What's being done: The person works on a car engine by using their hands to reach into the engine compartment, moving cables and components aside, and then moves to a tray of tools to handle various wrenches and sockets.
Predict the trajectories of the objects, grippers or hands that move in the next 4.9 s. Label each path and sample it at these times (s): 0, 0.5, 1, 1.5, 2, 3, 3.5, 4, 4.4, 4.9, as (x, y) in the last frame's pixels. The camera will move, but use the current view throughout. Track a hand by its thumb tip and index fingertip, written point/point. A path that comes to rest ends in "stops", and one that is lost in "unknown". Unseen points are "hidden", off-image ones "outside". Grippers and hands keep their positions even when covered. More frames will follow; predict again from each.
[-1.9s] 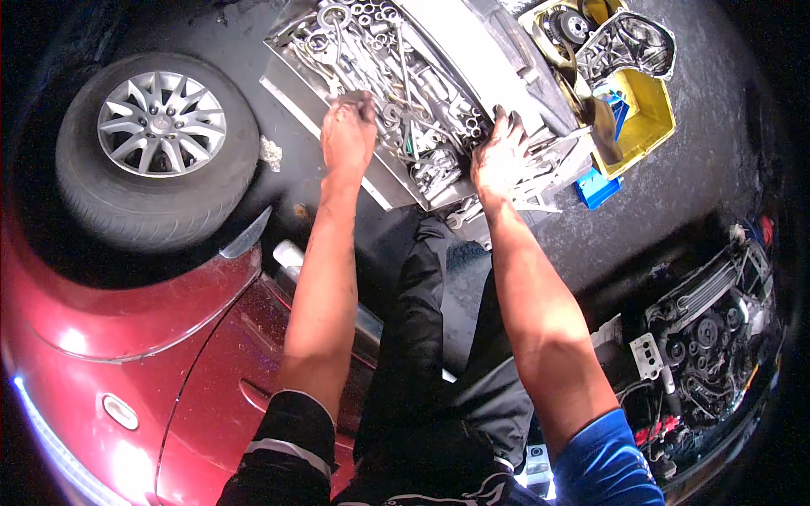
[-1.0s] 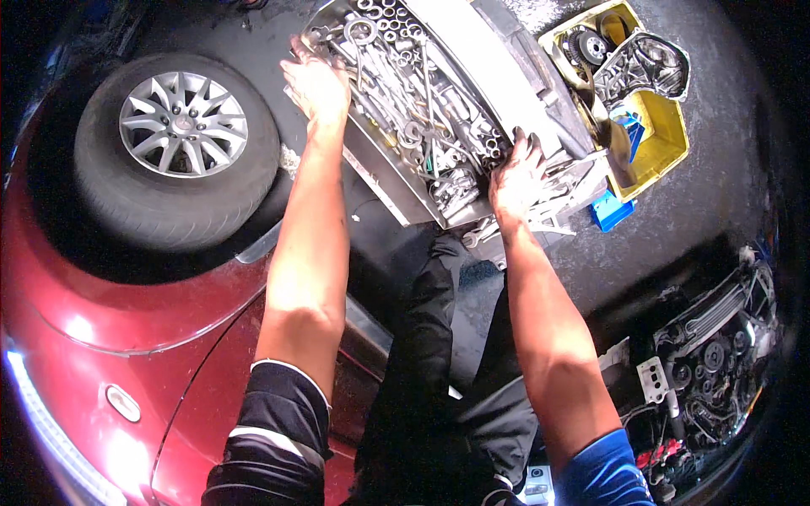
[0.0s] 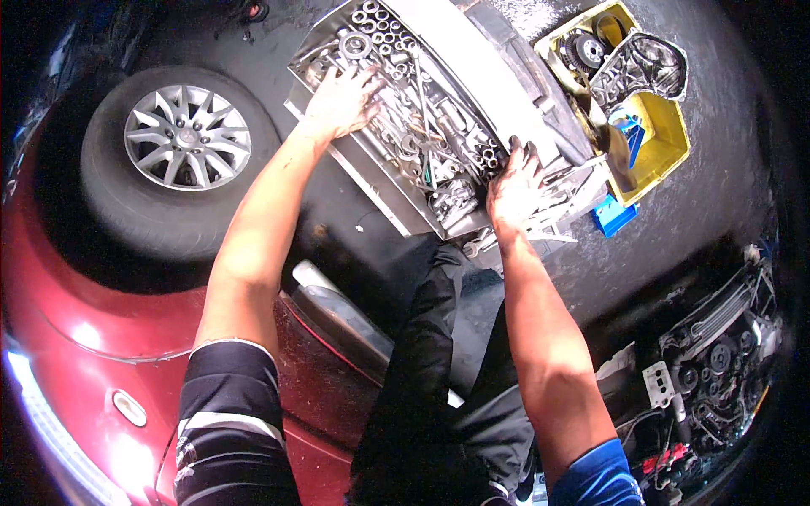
left hand: (382, 104)/(383, 79) (538, 179)/(544, 159) (616, 216)/(619, 202) (447, 211)/(444, 197) (419, 157)/(409, 133) (400, 154)/(395, 132) (389, 149)/(391, 132) (354, 71)/(335, 60) (361, 77)/(343, 63) (337, 122)/(325, 109)

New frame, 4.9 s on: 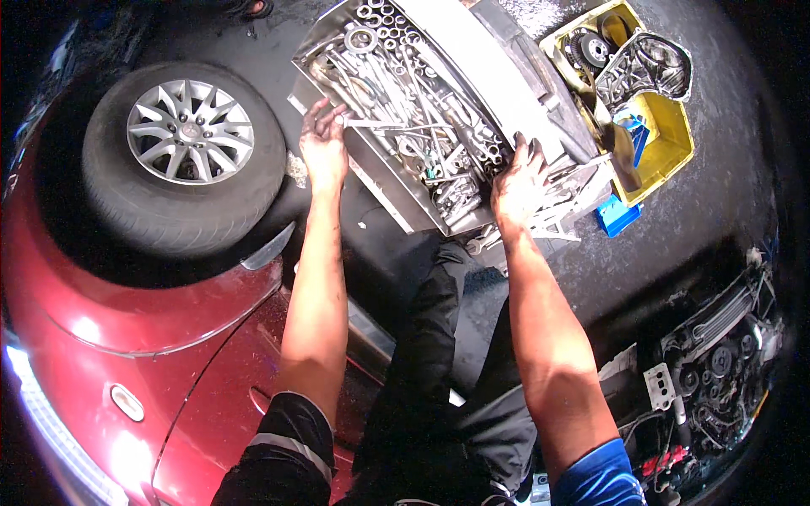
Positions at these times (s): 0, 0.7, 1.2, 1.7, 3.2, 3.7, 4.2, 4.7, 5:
slim silver combination wrench: (375, 124) (411, 126) (411, 126) hidden hidden hidden hidden hidden hidden
left hand: (339, 115)/(328, 103) (331, 80)/(320, 64) (424, 167)/(421, 159) (425, 186)/(420, 153) (495, 212)/(493, 183) (481, 220)/(482, 196) (452, 275)/(441, 256) (445, 284)/(435, 277) (445, 281)/(437, 273)
right hand: (510, 170)/(520, 135) (512, 168)/(519, 134) (510, 170)/(518, 136) (499, 163)/(510, 127) (563, 274)/(558, 270) (564, 278)/(561, 273) (531, 256)/(525, 253) (546, 276)/(542, 277) (545, 271)/(541, 273)

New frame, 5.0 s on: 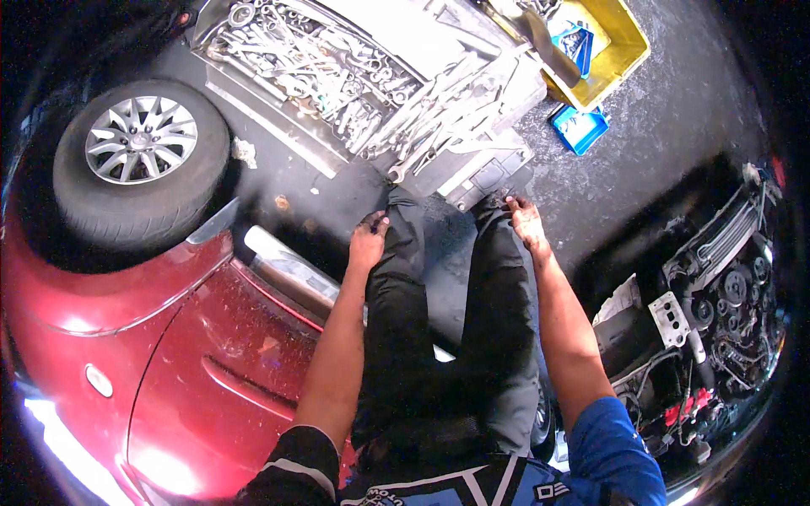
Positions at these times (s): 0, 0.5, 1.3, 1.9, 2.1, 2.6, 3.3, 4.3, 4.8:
left hand: (383, 220)/(377, 215) (356, 199)/(356, 198) (350, 94)/(339, 80) (339, 80)/(336, 97) (315, 56)/(314, 67) (353, 70)/(342, 53) (248, 23)/(234, 16) (327, 114)/(326, 104) (352, 85)/(335, 61)
right hand: (503, 198)/(502, 202) (476, 141)/(474, 140) (403, 95)/(421, 55) (403, 96)/(422, 60) (402, 96)/(416, 58) (404, 96)/(418, 54) (394, 97)/(414, 58) (393, 76)/(409, 54) (402, 88)/(419, 55)

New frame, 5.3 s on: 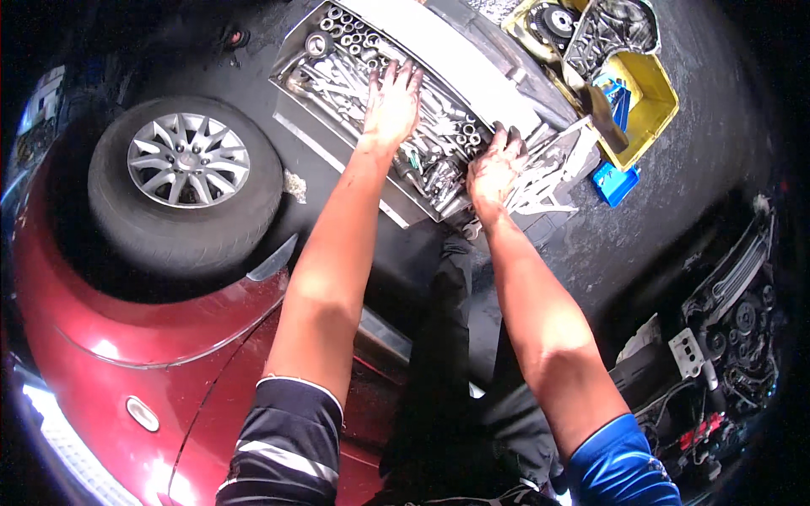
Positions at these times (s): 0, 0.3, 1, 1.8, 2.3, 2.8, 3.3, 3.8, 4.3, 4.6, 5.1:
short silver wrench: hidden hidden hidden (360, 103) (387, 122) (450, 168) (470, 174) hidden hidden hidden hidden
left hand: (419, 91)/(418, 65) (427, 126)/(432, 91) (429, 109)/(443, 92) (364, 130)/(372, 131) (387, 155)/(392, 155) (426, 191)/(434, 186) (470, 215)/(471, 207) (420, 204)/(386, 195) (358, 126)/(328, 129) (414, 126)/(401, 105) (425, 157)/(425, 142)
right hand: (487, 156)/(500, 123) (499, 159)/(511, 128) (494, 157)/(504, 126) (492, 160)/(503, 127) (489, 156)/(503, 128) (469, 151)/(492, 109) (463, 138)/(470, 118) (467, 135)/(477, 112) (467, 135)/(481, 118) stops

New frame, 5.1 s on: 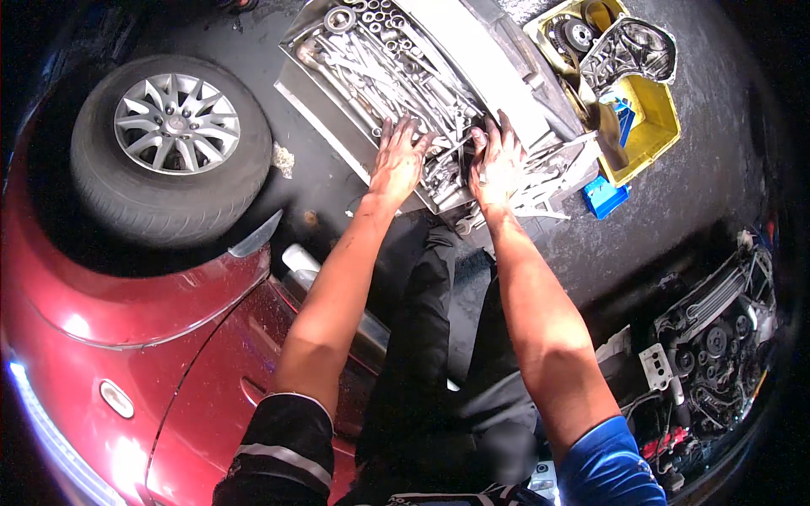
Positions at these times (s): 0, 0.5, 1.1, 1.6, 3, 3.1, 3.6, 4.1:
left hand: (428, 147)/(430, 131) (420, 150)/(390, 117) (413, 147)/(383, 120) (434, 155)/(385, 117) (378, 125)/(357, 123) (378, 124)/(357, 122) (373, 120)/(354, 121) (370, 124)/(335, 119)

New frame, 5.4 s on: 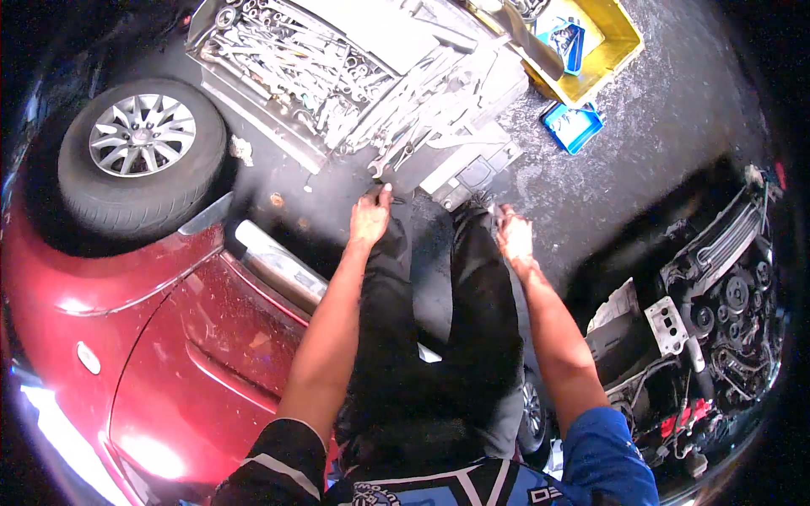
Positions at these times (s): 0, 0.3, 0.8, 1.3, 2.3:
short silver wrench: (497, 218) (520, 205) (478, 124) (468, 97) (534, 212)
long silver wrench: hidden hidden (395, 133) (403, 126) (316, 224)
left hand: (388, 185)/(388, 194) (407, 178)/(401, 188) (367, 158)/(365, 156) (381, 139)/(384, 142) (308, 254)/(314, 254)
right hand: (498, 218)/(499, 211) (516, 219)/(518, 211) (465, 141)/(465, 135) (449, 102)/(443, 104) (518, 222)/(514, 224)

